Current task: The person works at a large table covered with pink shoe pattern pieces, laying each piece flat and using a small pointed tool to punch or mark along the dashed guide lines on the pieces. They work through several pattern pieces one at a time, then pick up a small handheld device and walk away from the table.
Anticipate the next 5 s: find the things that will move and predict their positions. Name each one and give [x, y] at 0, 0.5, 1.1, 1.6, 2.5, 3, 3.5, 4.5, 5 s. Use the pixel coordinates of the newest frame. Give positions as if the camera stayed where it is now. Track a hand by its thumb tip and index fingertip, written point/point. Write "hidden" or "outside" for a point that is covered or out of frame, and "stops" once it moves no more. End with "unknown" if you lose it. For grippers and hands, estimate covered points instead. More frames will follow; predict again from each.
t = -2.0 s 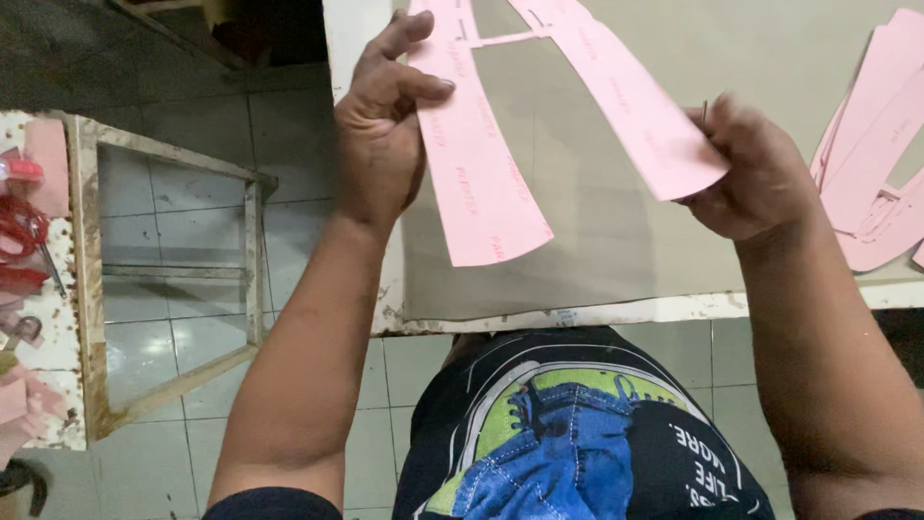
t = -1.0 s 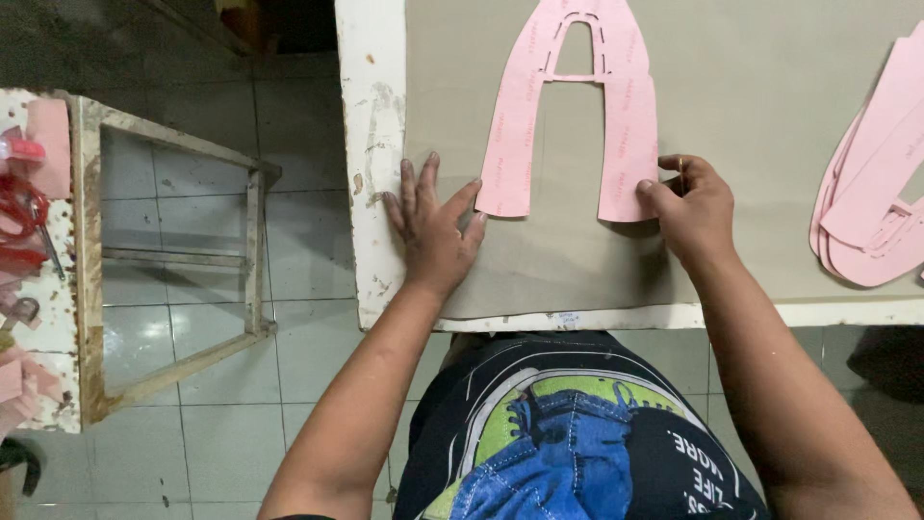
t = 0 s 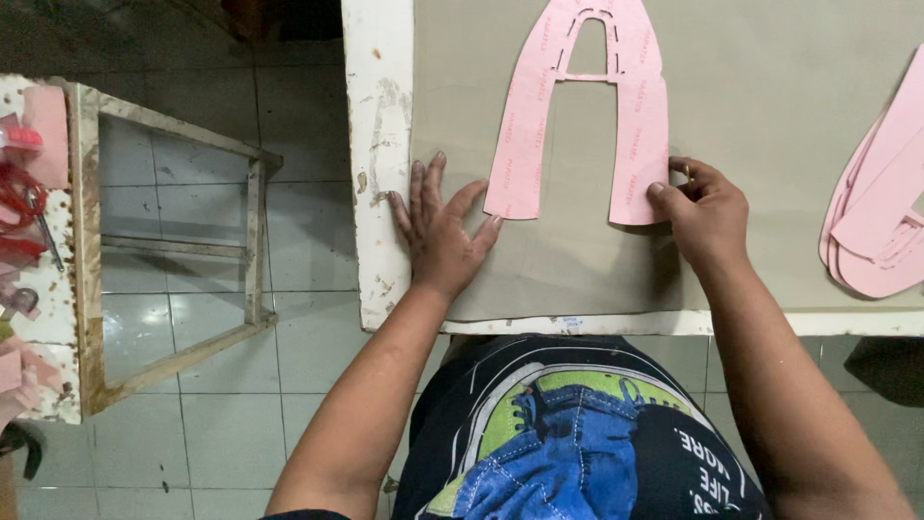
thin yellow pointed marking tool: [689, 176] [686, 179] [683, 175] [684, 175] [684, 173] [683, 174] [680, 175] [673, 177] [663, 144]
left hand: [498, 225]/[484, 190] [500, 223]/[486, 191] [498, 223]/[484, 192] [495, 222]/[486, 191] [486, 219]/[481, 199] [484, 219]/[481, 202] [484, 219]/[480, 200] [480, 224]/[478, 196] [623, 200]/[575, 131]
right hand: [657, 188]/[669, 164] [655, 188]/[669, 167] [652, 190]/[670, 169] [651, 192]/[670, 171] [651, 190]/[669, 169] [650, 190]/[666, 169] [649, 191]/[664, 171] [644, 190]/[663, 173] [640, 167]/[664, 143]

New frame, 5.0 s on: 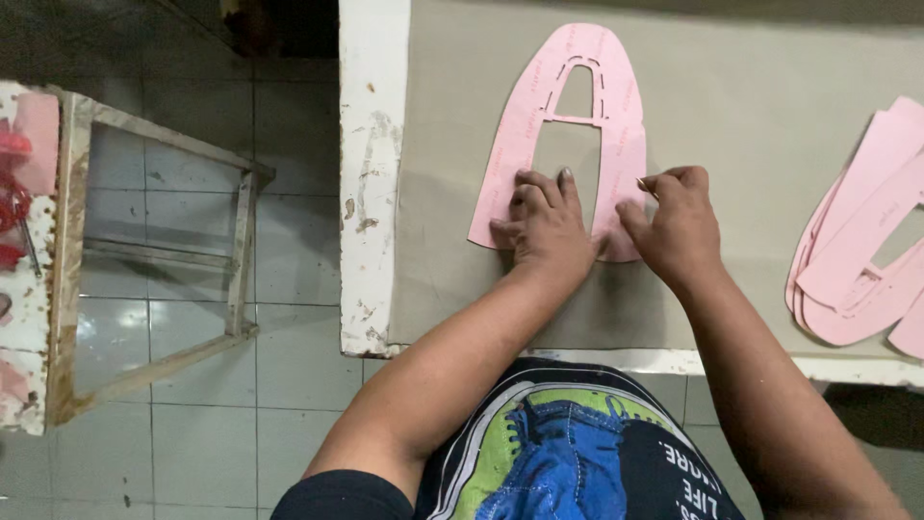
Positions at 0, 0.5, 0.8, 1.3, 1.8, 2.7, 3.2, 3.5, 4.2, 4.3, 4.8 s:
thin yellow pointed marking tool: [644, 185] hidden hidden hidden hidden hidden [603, 13] [652, 59] [661, 261] stops
left hand: [605, 236]/[562, 167] [614, 241]/[583, 187] [612, 233]/[579, 191] [604, 220]/[572, 196] [584, 192]/[551, 185] [602, 255]/[599, 161] [603, 257]/[603, 161] [605, 255]/[603, 161] [596, 250]/[594, 154] stops
right hand: [622, 205]/[645, 184] [480, 214]/[483, 210] [482, 238]/[480, 219] [482, 238]/[482, 224] [480, 240]/[478, 231] [539, 60]/[547, 61] [594, 8]/[596, 10] [644, 56]/[650, 60] [658, 261]/[661, 257] [659, 265]/[661, 261] [654, 270]/[658, 267]

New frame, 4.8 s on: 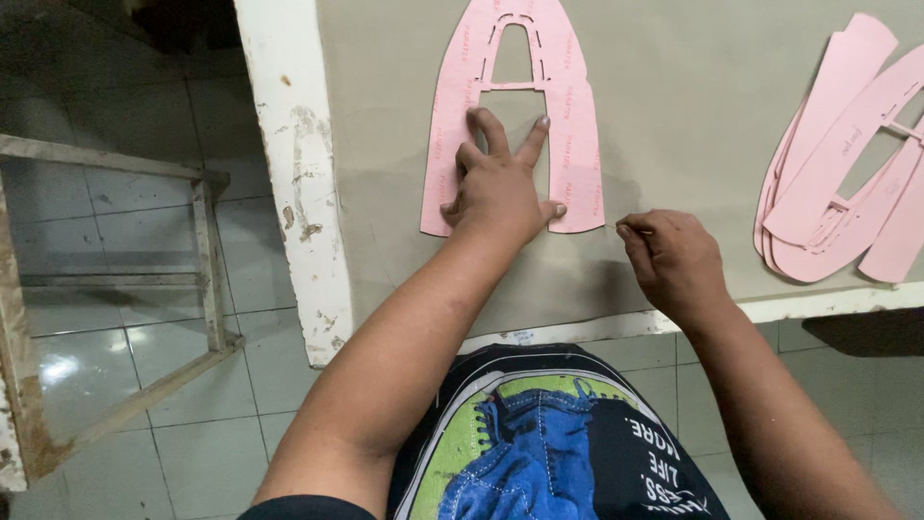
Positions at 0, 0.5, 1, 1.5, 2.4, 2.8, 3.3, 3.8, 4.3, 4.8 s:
thin yellow pointed marking tool: [624, 225] [613, 226] [594, 235] [572, 214] [579, 123] [576, 86] [574, 86] [572, 75] [563, 25] [533, 50]
left hand: [563, 220]/[544, 118] [563, 217]/[544, 116] [560, 216]/[543, 113] [465, 177]/[479, 113] [454, 162]/[457, 98] [456, 162]/[458, 102] [456, 165]/[458, 100] [462, 164]/[462, 102] [463, 173]/[465, 108] [466, 169]/[468, 108]
right hand: [622, 231]/[626, 227] [609, 229]/[616, 225] [588, 240]/[590, 233] [569, 217]/[571, 211] [573, 121]/[579, 122] [567, 86]/[569, 86] [565, 85]/[569, 84] [560, 75]/[567, 74] [554, 19]/[561, 24] [519, 53]/[524, 53]

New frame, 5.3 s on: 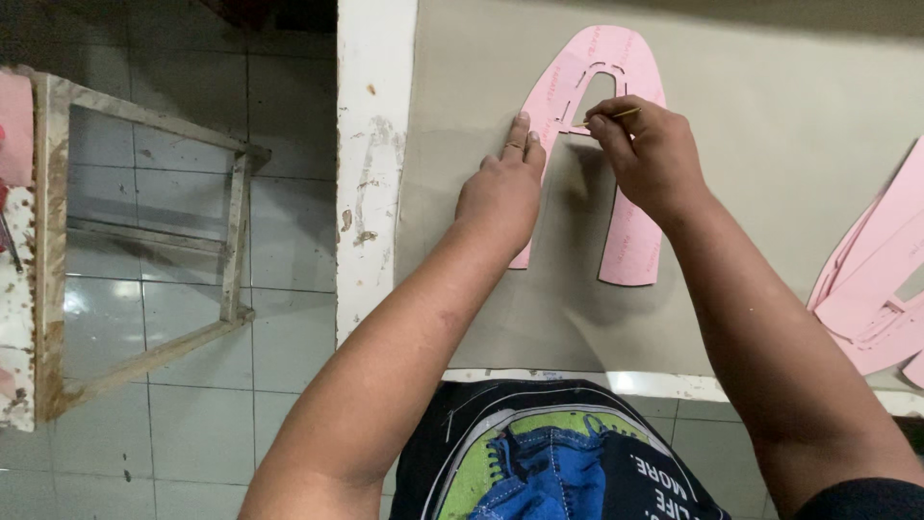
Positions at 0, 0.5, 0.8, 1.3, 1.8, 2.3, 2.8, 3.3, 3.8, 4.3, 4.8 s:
thin yellow pointed marking tool: [609, 118] [601, 128] [587, 123] [552, 251] [551, 265] [535, 267] [583, 249] [639, 227] [628, 160] [617, 98] [582, 88]
left hand: [515, 189]/[529, 133] [511, 195]/[529, 133] [514, 187]/[529, 133] [508, 177]/[534, 121] [498, 208]/[535, 117] [501, 230]/[536, 124] [505, 228]/[537, 122] [537, 255]/[534, 219] [544, 269]/[541, 238] [525, 209]/[540, 158] [522, 178]/[535, 121]
right hand: [597, 122]/[597, 118] [590, 131]/[589, 126] [576, 130]/[573, 121] [548, 256]/[542, 245] [550, 270]/[545, 261] [537, 273]/[527, 261] [510, 275]/[497, 259] [624, 224]/[622, 213] [489, 232]/[487, 222] [612, 96]/[607, 92] [573, 91]/[573, 87]

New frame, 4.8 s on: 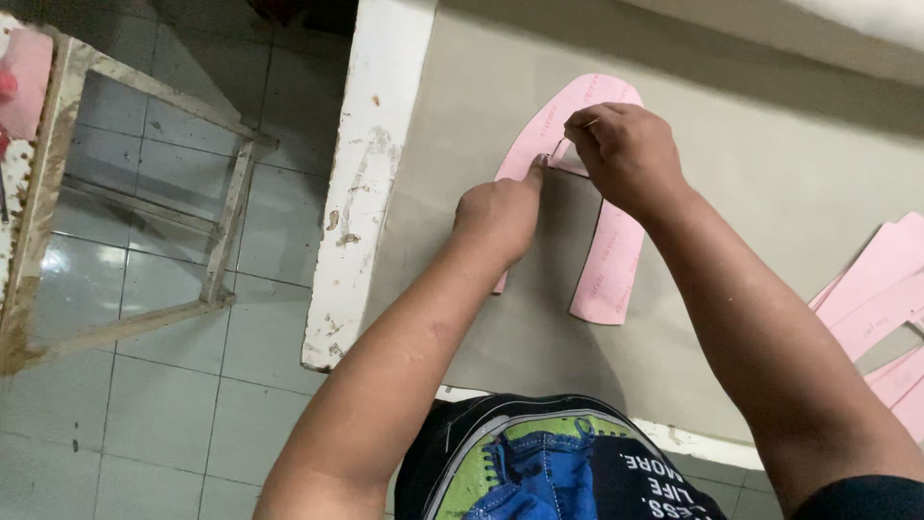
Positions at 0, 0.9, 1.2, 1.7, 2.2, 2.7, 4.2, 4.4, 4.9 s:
thin yellow pointed marking tool: [580, 130] [588, 125] [625, 100] [607, 113] [636, 124] [645, 135] [646, 182] [642, 184] [632, 173]
left hand: [514, 206]/[534, 154] [543, 196]/[555, 160] [536, 206]/[565, 152] [540, 196]/[564, 157] [544, 200]/[585, 182] [550, 197]/[591, 178] [525, 189]/[548, 155] [520, 182]/[527, 153] [503, 230]/[525, 151]
right hand: [572, 132]/[572, 128] [584, 123]/[587, 119] [612, 103]/[615, 98] [602, 113]/[607, 108] [624, 129]/[628, 123] [635, 133]/[637, 132] [640, 179]/[637, 177] [635, 183]/[636, 182] [614, 169]/[617, 167]

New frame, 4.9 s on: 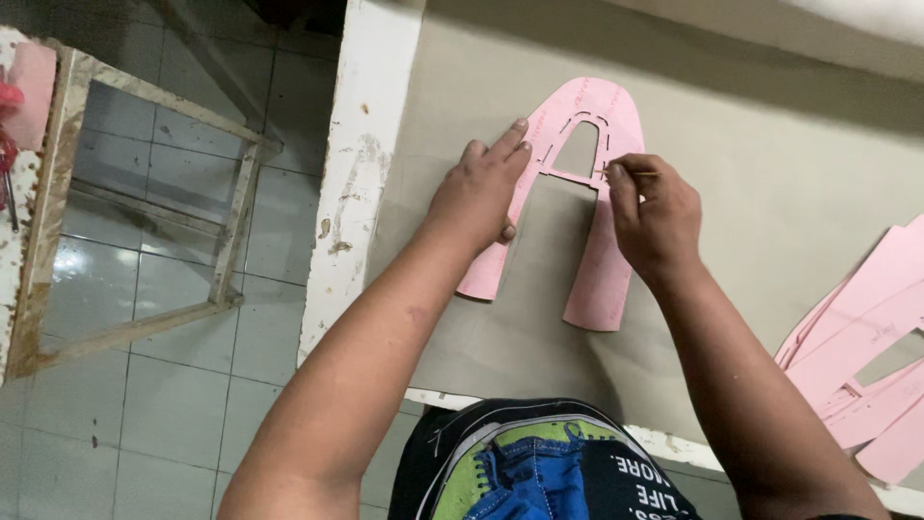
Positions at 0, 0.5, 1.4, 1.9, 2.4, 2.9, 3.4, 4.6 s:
pink U-shaped shoe pattern piece: [569, 181] [569, 181] [540, 219] [680, 360] [828, 308] [686, 315] [668, 313] [673, 310]
thin yellow pointed marking tool: [630, 173] [565, 168] [640, 285] [749, 315] [869, 348] [753, 336] [739, 335] [745, 330]
left hand: [500, 233]/[521, 152] [513, 240]/[531, 150] [493, 260]/[470, 214] [561, 308]/[606, 310] [550, 295]/[553, 255] [590, 337]/[593, 283] [592, 337]/[594, 283] [598, 339]/[597, 280]
right hand: [611, 170]/[615, 167] [560, 167]/[565, 159] [624, 292]/[621, 277] [736, 325]/[705, 313] [845, 326]/[841, 317] [714, 334]/[746, 323] [705, 339]/[726, 332] [713, 331]/[736, 325]

